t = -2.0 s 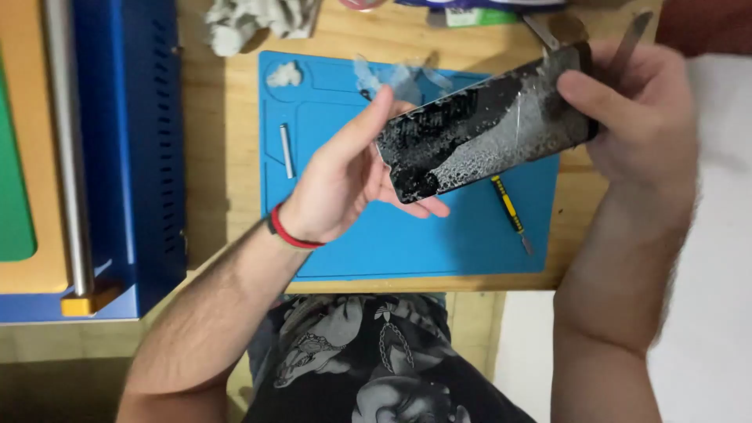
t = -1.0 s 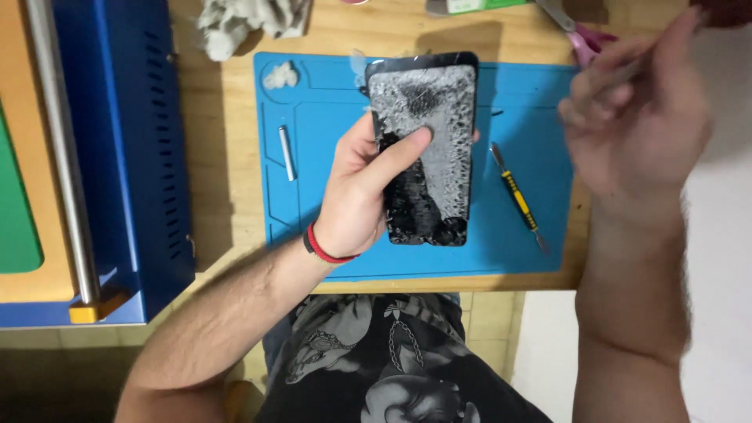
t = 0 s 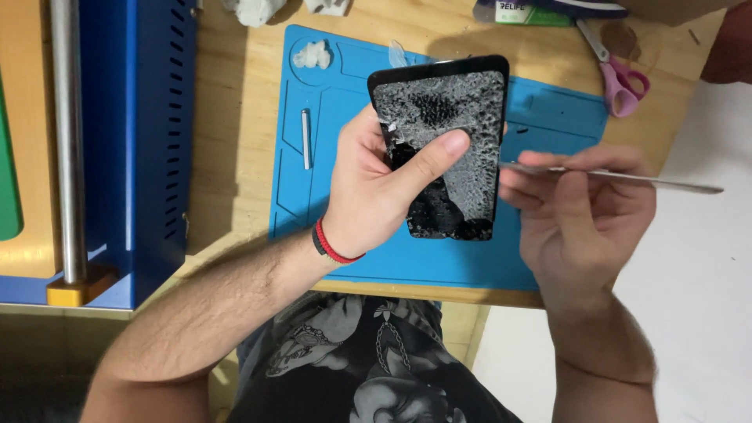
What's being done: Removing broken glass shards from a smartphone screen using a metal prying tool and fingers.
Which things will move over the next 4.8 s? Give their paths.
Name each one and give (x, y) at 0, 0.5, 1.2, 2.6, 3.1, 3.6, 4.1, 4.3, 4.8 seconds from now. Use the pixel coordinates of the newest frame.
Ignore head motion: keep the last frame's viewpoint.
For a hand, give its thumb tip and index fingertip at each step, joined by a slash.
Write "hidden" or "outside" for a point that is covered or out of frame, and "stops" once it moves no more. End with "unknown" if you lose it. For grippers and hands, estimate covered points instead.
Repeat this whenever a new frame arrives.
cracked smartphone screen: (444, 147) (443, 149) (454, 167) (438, 132) (445, 133) (442, 136) (423, 129) (420, 127) (411, 119)
metal scalpel prying tool: (611, 176) (615, 184) (632, 261) (597, 155) (596, 148) (600, 143) (590, 141) stops
left hand: (458, 141)/(452, 109) (457, 143)/(453, 111) (460, 173)/(485, 147) (452, 122)/(444, 94) (455, 120)/(456, 98) (451, 116)/(448, 102) (431, 103)/(429, 89) (427, 102)/(428, 89) (417, 91)/(413, 83)
right hand: (572, 171)/(570, 166) (577, 176)/(579, 168) (591, 243)/(601, 231) (547, 149)/(541, 149) (540, 155)/(546, 143) (540, 148)/(548, 143) (531, 147)/(544, 141) (529, 149)/(545, 142) (530, 154)/(544, 147)

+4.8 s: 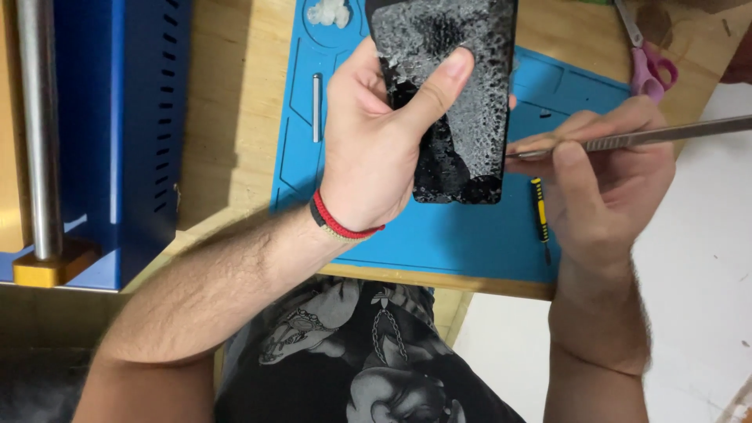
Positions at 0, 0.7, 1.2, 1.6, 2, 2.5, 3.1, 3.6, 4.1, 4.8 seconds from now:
cracked smartphone screen: (450, 94) (441, 84) (436, 78) (451, 86) (456, 106) (514, 234) (457, 102) (466, 126) (483, 137) (486, 142)
metal scalpel prying tool: (635, 139) (652, 162) (542, 155) (539, 189) (549, 203) (567, 254) (745, 190) (641, 163) (660, 234) (662, 260)
right hand: (565, 142)/(580, 136) (579, 162)/(581, 159) (483, 153)/(513, 114) (492, 144)/(538, 120) (489, 147)/(540, 137) (551, 195)/(563, 195) outside/(694, 165) (624, 160)/(593, 147) (601, 207)/(623, 199) (592, 221)/(634, 216)

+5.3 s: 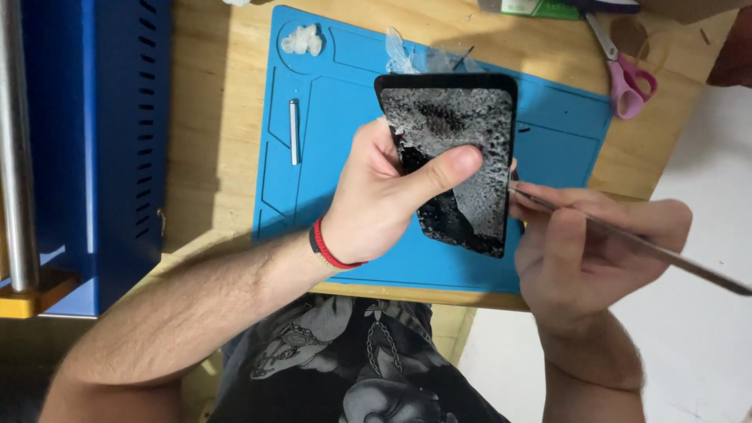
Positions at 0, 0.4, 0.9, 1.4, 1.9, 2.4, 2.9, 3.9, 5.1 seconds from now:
cracked smartphone screen: (452, 161) (440, 142) (443, 133) (437, 135) (423, 128) (420, 129) (419, 130) (407, 118) (391, 102)
metal scalpel prying tool: (635, 240) (612, 190) (600, 156) (595, 149) (580, 153) (584, 151) (585, 150) (581, 145) (511, 128)
left hand: (473, 156)/(486, 156) (468, 139)/(475, 142) (460, 125)/(455, 133) (456, 120)/(453, 126) (442, 104)/(418, 134) (437, 104)/(422, 129) (436, 104)/(425, 126) (420, 84)/(420, 97) (401, 69)/(401, 94)
right hand: (575, 205)/(599, 200) (546, 168)/(540, 162) (527, 157)/(523, 153) (547, 135)/(553, 141) (526, 143)/(533, 150) (523, 148)/(541, 148) (519, 150)/(536, 153) (518, 147)/(533, 151) (522, 126)/(521, 139)

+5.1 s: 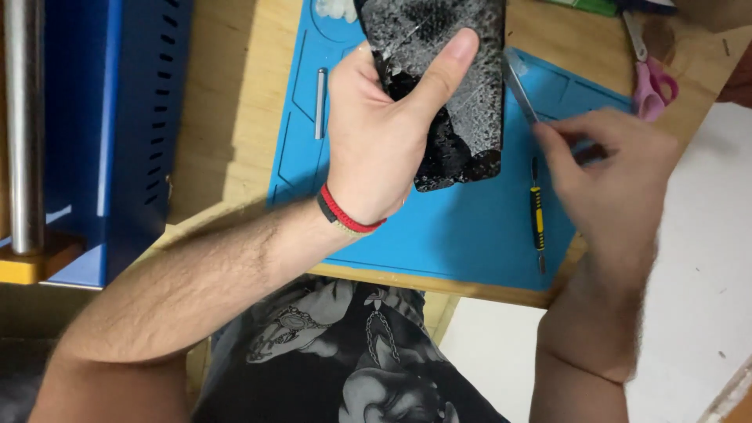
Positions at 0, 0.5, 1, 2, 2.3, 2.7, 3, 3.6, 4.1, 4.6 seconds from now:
cracked smartphone screen: (447, 82) (446, 88) (449, 92) (506, 89) (515, 92) (517, 89) (514, 79) (528, 86) (519, 90) (510, 86)
metal scalpel prying tool: (538, 123) (521, 122) (524, 124) (527, 135) (525, 135) hidden hidden hidden hidden hidden
left hand: (465, 47)/(457, 75) (469, 84)/(468, 78) (476, 94)/(467, 87) (485, 161)/(501, 81) (474, 167)/(514, 85) (471, 171)/(517, 92) (471, 159)/(503, 68) (479, 163)/(507, 94) (479, 167)/(505, 91) (475, 161)/(498, 74)
right hand: (549, 123)/(548, 135) (474, 139)/(515, 130) (476, 144)/(518, 150) (495, 154)/(543, 125) (490, 162)/(546, 117) (508, 168)/(541, 135) (518, 147)/(559, 114) (500, 150)/(534, 141) (498, 159)/(523, 150) (507, 164)/(519, 154)

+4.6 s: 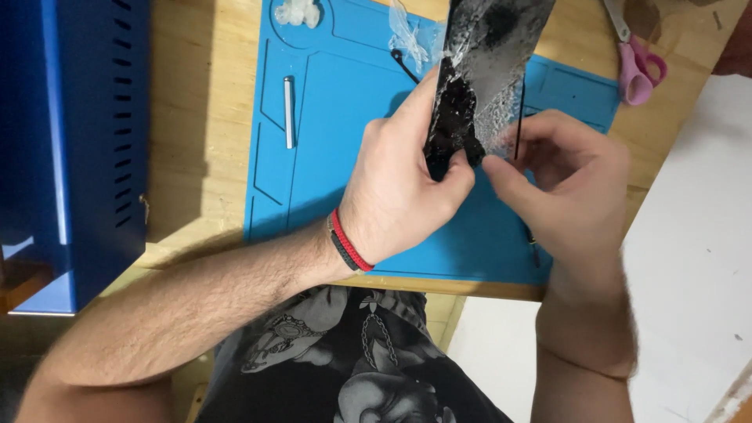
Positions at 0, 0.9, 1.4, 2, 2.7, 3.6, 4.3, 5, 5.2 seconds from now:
cracked smartphone screen: (482, 76) (482, 103) (497, 126) (512, 134) (541, 108) (472, 69) (484, 123) (429, 80) (441, 81)
large shattered glass piece: (501, 123) (486, 154) (501, 172) (512, 149) (528, 188) hidden hidden hidden hidden
left hand: (453, 156)/(469, 64) (457, 160)/(491, 94) (474, 184)/(516, 107) (475, 194)/(513, 90) (480, 183)/(543, 123) (449, 156)/outside (476, 129)/(483, 99) (423, 68)/(428, 27) (434, 89)/(436, 32)
right hand: (489, 156)/(501, 145) (501, 159)/(504, 137) (513, 180)/(517, 163) (544, 136)/(536, 142) (579, 205)/(561, 211) (488, 68)/(505, 112) (571, 113)/(545, 111) (539, 104)/(541, 82) (590, 96)/(598, 80)

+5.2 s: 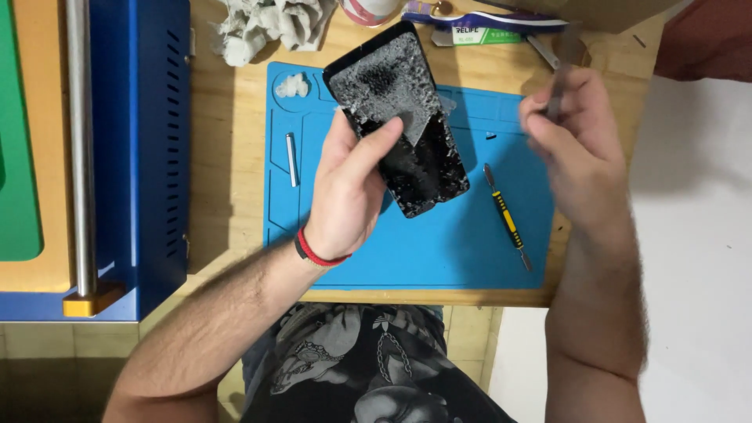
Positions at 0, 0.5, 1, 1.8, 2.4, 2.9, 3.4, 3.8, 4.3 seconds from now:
cracked smartphone screen: (397, 120) (476, 205) (496, 246) (451, 134) (448, 150) (433, 145) (432, 145) (415, 146) (423, 194)
metal scalpel prying tool: (559, 82) (561, 167) (509, 208) (546, 144) (536, 149) (527, 146) (524, 141) (551, 131) (548, 139)
left hand: (391, 126)/(388, 86) (335, 102)/(367, 163) (482, 225)/(500, 220) (394, 120)/(483, 135) (429, 144)/(448, 155) (415, 134)/(385, 168) (413, 131)/(379, 168) (410, 128)/(412, 99) (426, 146)/(435, 140)
right hand: (527, 115)/(530, 102) (532, 178)/(518, 170) (515, 197)/(494, 201) (549, 141)/(530, 139) (525, 141)/(512, 144) (524, 142)/(507, 141) (514, 130)/(508, 141) (543, 122)/(536, 127) (529, 133)/(523, 137)

